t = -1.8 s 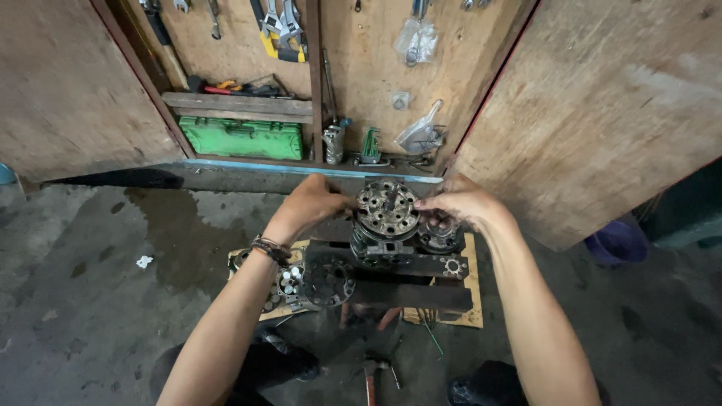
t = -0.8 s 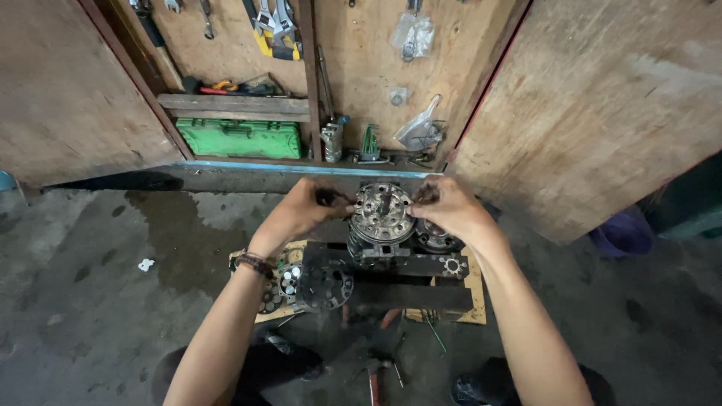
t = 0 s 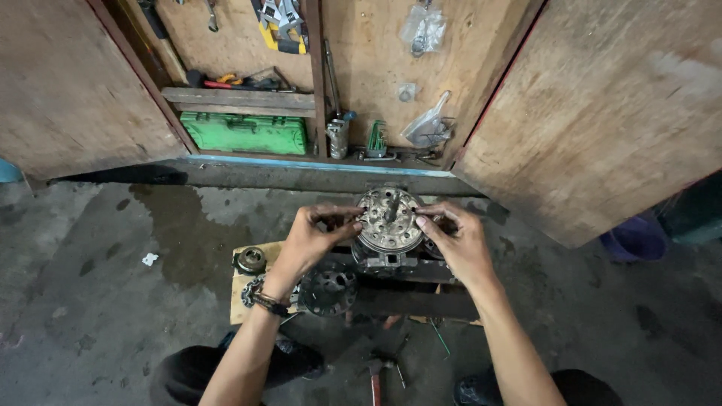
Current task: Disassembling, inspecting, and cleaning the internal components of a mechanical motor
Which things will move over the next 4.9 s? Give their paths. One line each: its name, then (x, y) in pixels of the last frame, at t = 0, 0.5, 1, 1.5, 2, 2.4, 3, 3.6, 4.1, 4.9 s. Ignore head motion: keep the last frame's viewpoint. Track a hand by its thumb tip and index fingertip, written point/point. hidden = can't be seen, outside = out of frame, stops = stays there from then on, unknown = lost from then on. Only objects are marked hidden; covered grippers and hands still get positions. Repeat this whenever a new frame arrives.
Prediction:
round perforated metal plate: (390, 218) (390, 227) stops
left hand: (361, 233)/(361, 213) (364, 237)/(356, 218) (354, 244)/(349, 221) (356, 246)/(354, 223) (354, 249)/(355, 223) (344, 246)/(351, 223) (351, 240)/(353, 218) (354, 240)/(354, 220) (356, 240)/(356, 217) (359, 243)/(357, 221)
right hand: (417, 222)/(415, 212) (425, 237)/(426, 219) (424, 252)/(424, 227) (424, 255)/(427, 230) (423, 253)/(428, 224) (421, 253)/(425, 224) (423, 246)/(425, 223) (420, 241)/(427, 216) (392, 282)/(386, 193) (399, 268)/(382, 190)

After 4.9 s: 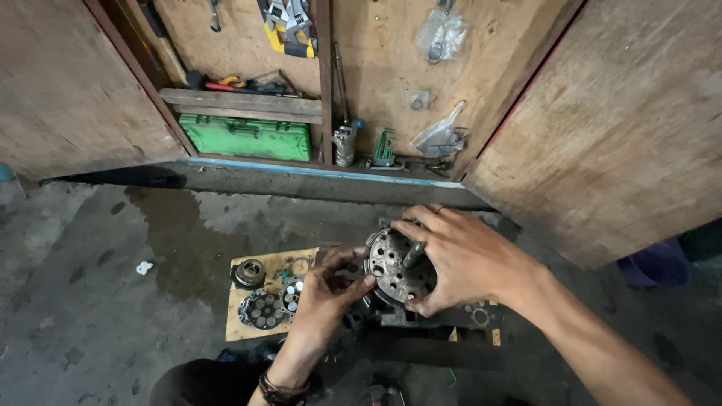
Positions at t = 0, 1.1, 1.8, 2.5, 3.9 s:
round perforated metal plate: (403, 265) (414, 267) (415, 268) (417, 270) (412, 263)
left hand: (374, 283)/(371, 255) (407, 320)/(404, 227) (407, 319)/(403, 232) (412, 320)/(419, 228) (410, 298)/(408, 218)
right hand: (418, 309)/(399, 219) (421, 315)/(425, 209) (424, 310)/(423, 231) (426, 307)/(435, 237) (494, 283)/(447, 273)

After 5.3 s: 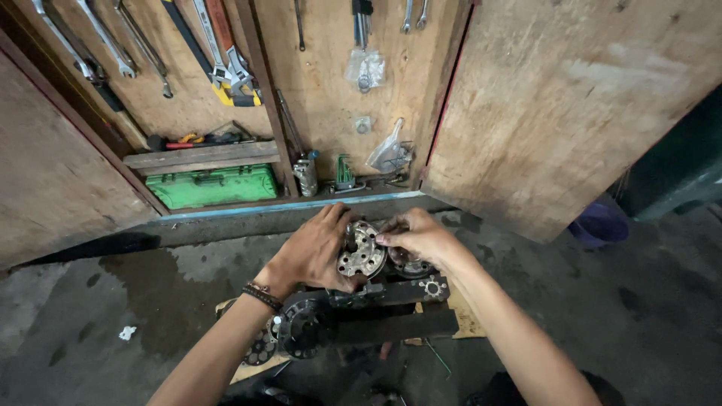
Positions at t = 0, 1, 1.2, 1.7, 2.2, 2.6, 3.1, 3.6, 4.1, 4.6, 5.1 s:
round perforated metal plate: (360, 250) (359, 243) (359, 242) (358, 240) (359, 247) (359, 244) (356, 245) (358, 247) (359, 246) (359, 248) (353, 237)
left hand: (354, 285)/(355, 217) (371, 271)/(356, 217) (380, 275)/(356, 216) (384, 262)/(351, 216) (370, 224)/(355, 220) (378, 235)/(355, 216) (360, 285)/(347, 218) (351, 282)/(357, 215) (352, 283)/(356, 213) (354, 283)/(354, 216) (347, 280)/(356, 201)
right hand: (381, 242)/(383, 234) (376, 239)/(381, 230) (378, 239)/(383, 232) (380, 235)/(383, 231) (382, 234)/(385, 229) (380, 235)/(384, 230) (387, 228)/(394, 228) (375, 227)/(387, 226) (375, 234)/(387, 234) (383, 220)/(391, 229) (386, 228)/(387, 233)

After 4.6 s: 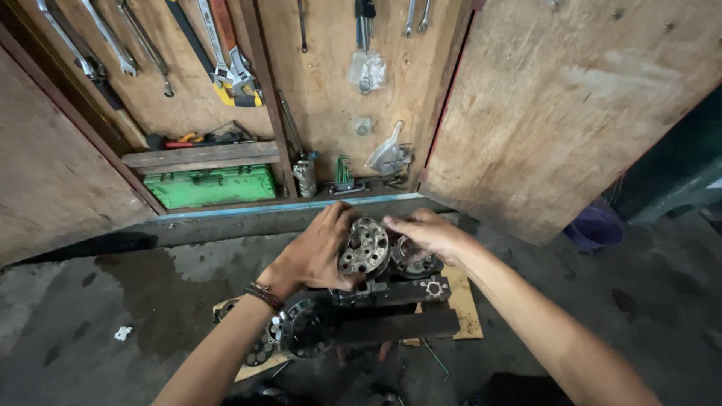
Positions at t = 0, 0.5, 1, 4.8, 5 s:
round perforated metal plate: (362, 248) (358, 237) (355, 220) hidden (353, 375)
left hand: (357, 283)/(358, 216) (351, 279)/(360, 202) (355, 266)/(356, 180) outside/(360, 401) (353, 382)/(367, 379)
right hand: (386, 220)/(393, 230) (389, 229)/(390, 234) (381, 244)/(390, 236) (489, 263)/(485, 271) (429, 255)/(430, 234)

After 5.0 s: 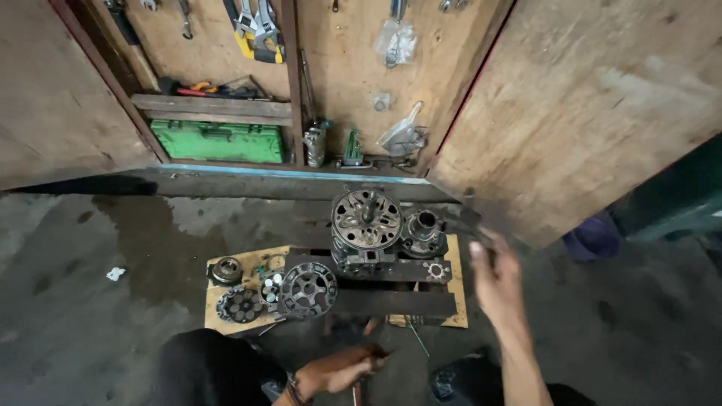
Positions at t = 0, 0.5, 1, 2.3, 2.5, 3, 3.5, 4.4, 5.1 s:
round perforated metal plate: (372, 356) (377, 358) (375, 351) (375, 355) (376, 355) (375, 356) (380, 358) (355, 288) (366, 257)
three-way socket wrench: (474, 222) (451, 214) (448, 220) (449, 234) (452, 237) (456, 239) (468, 265) (426, 282) (419, 284)
left hand: (374, 363)/(384, 363) (372, 367)/(377, 370) (370, 359)/(369, 359) (367, 367)/(374, 366) (372, 365)/(382, 357) (368, 368)/(376, 366) (372, 372)/(369, 373) (351, 321)/(359, 266) (366, 293)/(360, 215)
right hand: (474, 249)/(475, 229) (456, 235)/(454, 224) (452, 238)/(454, 238) (444, 250)/(443, 233) (453, 250)/(454, 235) (453, 252)/(454, 235) (459, 275)/(461, 257) (427, 293)/(414, 264) (425, 298)/(414, 275)

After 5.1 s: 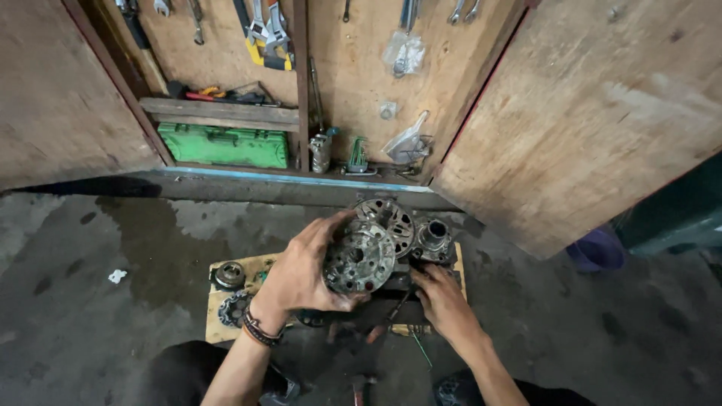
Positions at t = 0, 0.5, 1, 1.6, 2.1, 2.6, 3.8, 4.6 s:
round perforated metal plate: (359, 257) (357, 259) (373, 270) (381, 269) (387, 244) (391, 252) (378, 221) (384, 200)
left hand: (359, 294)/(353, 213) (361, 302)/(346, 214) (372, 316)/(362, 221) (349, 266)/(358, 232) (359, 263)/(350, 230) (348, 253)/(356, 242) (346, 226)/(348, 228) (349, 201)/(348, 209)
right hand: (421, 295)/(410, 272) (429, 286)/(426, 263) (402, 284)/(399, 285) (419, 256)/(407, 248) (411, 269)/(408, 251) (424, 261)/(422, 242) (412, 225)/(408, 225) (418, 194)/(415, 200)

